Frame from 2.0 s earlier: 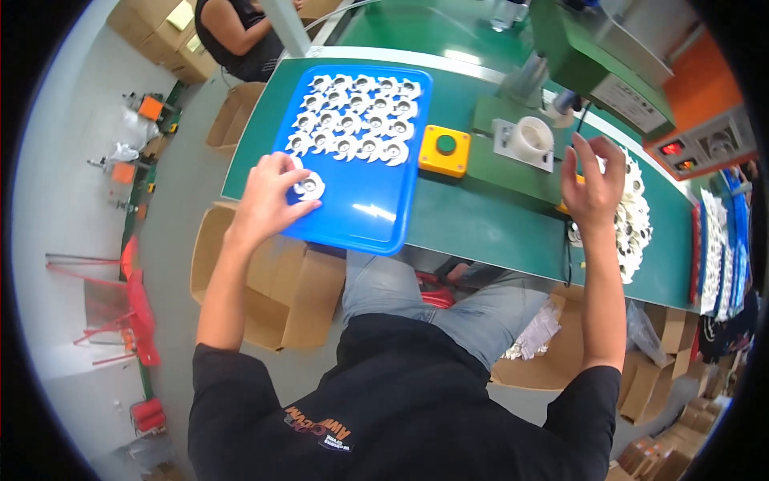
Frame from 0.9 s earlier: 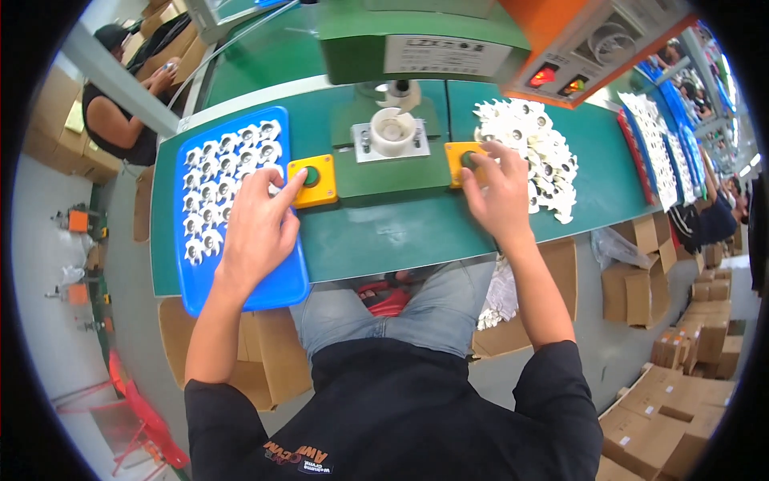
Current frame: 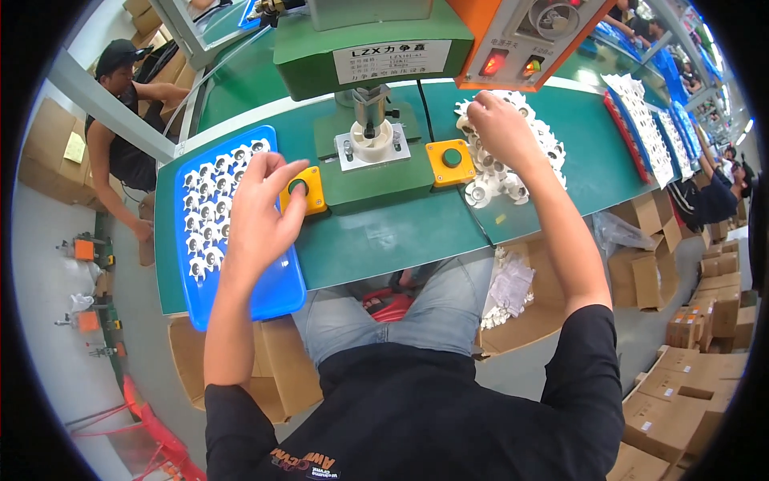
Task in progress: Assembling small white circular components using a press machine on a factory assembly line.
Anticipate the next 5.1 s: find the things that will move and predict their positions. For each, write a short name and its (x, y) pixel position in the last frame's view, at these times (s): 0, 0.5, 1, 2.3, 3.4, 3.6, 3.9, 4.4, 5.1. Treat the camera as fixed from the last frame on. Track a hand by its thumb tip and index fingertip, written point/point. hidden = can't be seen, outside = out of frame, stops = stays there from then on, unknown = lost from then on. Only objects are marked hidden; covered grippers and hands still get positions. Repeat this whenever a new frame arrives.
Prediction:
white finned circular part: (371, 133) (368, 109) (207, 218) (227, 252) stops
white finned circular part: (469, 118) (434, 106) (395, 101) (370, 119) (377, 102) (372, 113) (275, 146) (260, 248) hidden
white finned circular part: hidden hidden hidden hidden (443, 114) (410, 110) (366, 111) (368, 121) (368, 121)
left hand: (297, 190)/(299, 163) (382, 121)/(357, 94) (219, 228)/(205, 201) (298, 211)/(296, 191) (386, 117)/(362, 85) (377, 125)/(358, 99) (276, 168)/(261, 133) (260, 265)/(248, 235) (308, 216)/(303, 178)
right hand: (477, 123)/(475, 117) (448, 100)/(449, 104) (404, 93)/(391, 102) (452, 173)/(457, 157) (458, 111)/(459, 114) (428, 103)/(426, 109) (392, 92)/(385, 101) (422, 99)/(408, 108) (454, 187)/(460, 159)

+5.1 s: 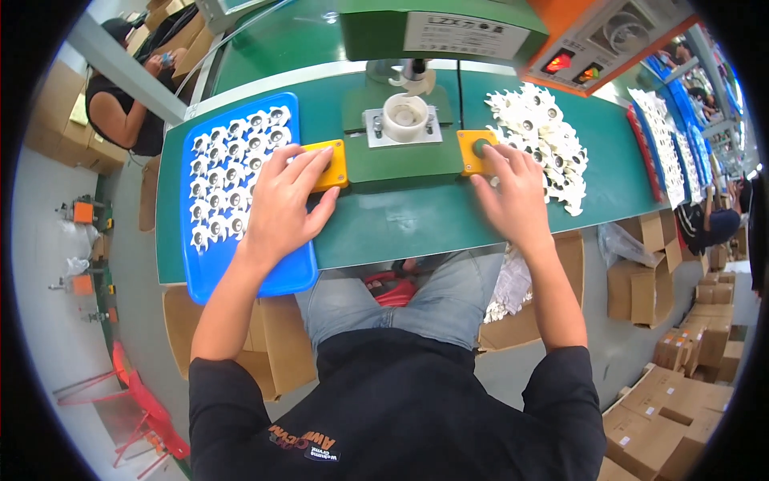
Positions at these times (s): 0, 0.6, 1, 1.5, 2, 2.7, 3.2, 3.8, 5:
white finned circular part: (416, 82) (416, 82) (416, 82) (410, 83) (268, 192) (280, 213) hidden hidden (283, 214)
white finned circular part: hidden hidden (524, 187) (518, 163) (420, 84) (420, 92) (420, 92) (420, 92) (296, 153)
left hand: (326, 192)/(326, 151) (310, 187)/(313, 145) (346, 174)/(345, 127) (421, 102)/(395, 76) (272, 207)/(260, 177) (288, 218)/(277, 193) (304, 194)/(322, 159) (295, 181)/(313, 153) (298, 168)/(280, 145)
right hand: (480, 179)/(489, 151) (535, 185)/(541, 171) (514, 193)/(518, 185) (521, 167)/(524, 168) (431, 80)/(422, 83) (487, 126)/(489, 110) (475, 169)/(486, 145) (540, 183)/(549, 171) (432, 115)/(424, 101)

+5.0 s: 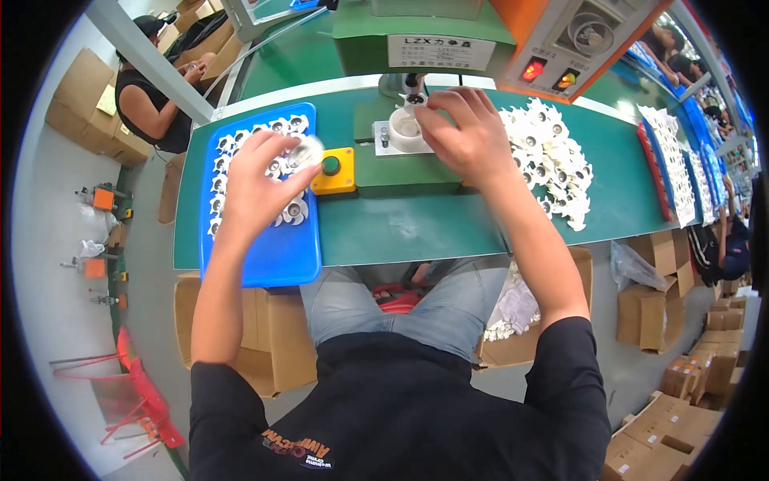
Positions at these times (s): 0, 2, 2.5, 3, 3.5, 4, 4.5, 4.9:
white finned circular part: (305, 154) (217, 251) stops
white finned circular part: (415, 108) (400, 125) (400, 125) (406, 103) (223, 194) (235, 246) stops
white finned circular part: hidden hidden (537, 203) (497, 155) (431, 82) (413, 104) stops
left hand: (309, 170)/(294, 149) (324, 187)/(319, 170) (347, 156)/(342, 138) (414, 119)/(396, 83) (236, 211)/(218, 181) (248, 261)/(228, 236) (296, 217)/(288, 183) (323, 212)/(314, 174)
right hand: (432, 126)/(423, 112) (511, 186)/(525, 179) (538, 212)/(544, 216) (507, 165)/(515, 167) (442, 91)/(442, 92) (499, 115)/(497, 114) (494, 175)/(506, 156) (471, 180)/(484, 158)

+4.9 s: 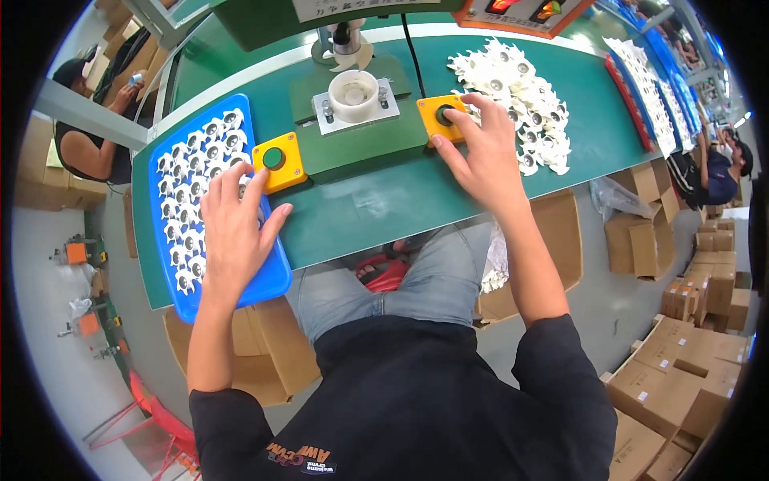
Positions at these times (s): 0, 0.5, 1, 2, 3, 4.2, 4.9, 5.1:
white finned circular part: (351, 54) (351, 54) (351, 54) (219, 144) (215, 264) hidden (213, 264) (213, 264)
white finned circular part: hidden hidden (528, 161) (354, 53) (361, 74) (361, 74) (350, 62) (286, 100)
white finned circular part: hidden hidden hidden hidden hidden hidden (449, 106) (365, 73)
left hand: (282, 209)/(262, 171) (285, 193)/(271, 162) (278, 169)/(272, 138) (236, 158)/(208, 133) (240, 259)/(206, 241) (311, 171)/(304, 136) (370, 78)/(339, 54) (300, 117)/(275, 85)
right hand: (439, 139)/(450, 113) (448, 152)/(465, 116) (525, 167)/(532, 169) (362, 44)/(364, 53) (456, 101)/(446, 99) (493, 148)/(505, 145) (463, 129)/(460, 121) (403, 97)/(393, 83)

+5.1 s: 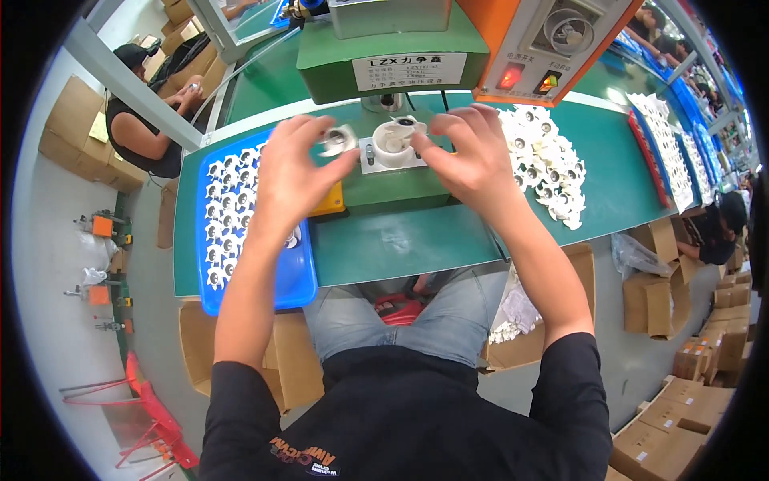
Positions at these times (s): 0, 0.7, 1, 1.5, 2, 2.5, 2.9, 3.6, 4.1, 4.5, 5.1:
white finned circular part: (336, 141) (271, 260) (270, 262) hidden hidden hidden hidden hidden hidden hidden hidden
white finned circular part: (402, 127) (396, 110) (396, 110) (396, 110) (396, 110) (396, 110) (393, 106) (267, 241) (291, 259) hidden hidden
white finned circular part: hidden hidden hidden hidden hidden (522, 186) (527, 180) (400, 105) (396, 110) stops
left hand: (344, 155)/(326, 124) (286, 269)/(270, 246) (285, 269)/(269, 249) (331, 215)/(324, 184) (325, 188)/(322, 166) (351, 172)/(346, 148) (404, 125)/(377, 97) (273, 257)/(260, 225) (301, 271)/(287, 236) (320, 233)/(319, 197) (322, 223)/(323, 187)
right hand: (433, 150)/(425, 137) (439, 151)/(438, 141) (463, 173)/(463, 156) (458, 182)/(473, 168) (526, 183)/(529, 174) (521, 197)/(530, 181) (521, 190)/(535, 176) (398, 110)/(411, 92) (456, 153)/(471, 128) (459, 197)/(474, 168) (476, 194)/(492, 162)

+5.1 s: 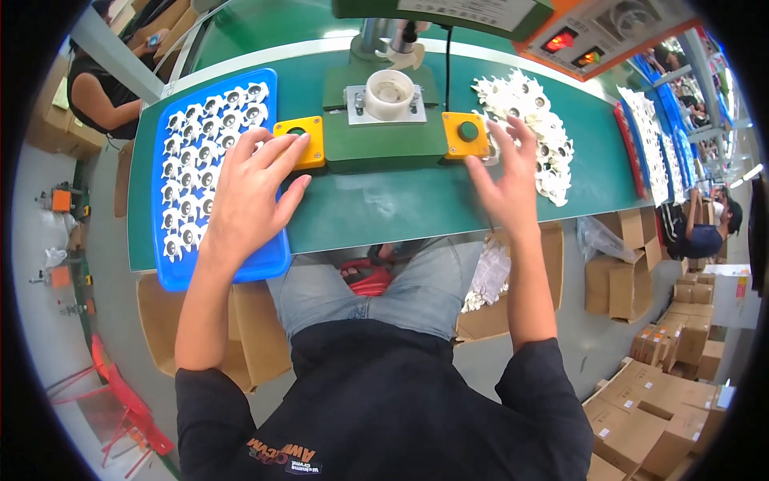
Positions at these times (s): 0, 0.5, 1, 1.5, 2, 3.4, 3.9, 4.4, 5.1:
white finned circular part: (402, 54) (402, 54) (402, 54) (401, 54) (172, 156) (190, 263) stops
white finned circular part: hidden hidden (510, 153) (494, 121) (429, 50) (413, 56) stops
left hand: (298, 180)/(302, 137) (304, 177)/(305, 135) (312, 159)/(308, 119) (416, 74)/(383, 45) (186, 173)/(164, 155) (196, 242)/(174, 225) (217, 187)/(200, 154) (218, 182)/(204, 149) (241, 192)/(227, 150)
right hand: (468, 159)/(488, 128) (493, 161)/(505, 143) (496, 164)/(503, 167) (499, 132)/(506, 135) (416, 52)/(424, 57) (491, 139)/(485, 133) (506, 166)/(502, 157) (505, 174)/(502, 164) (506, 177)/(502, 167)

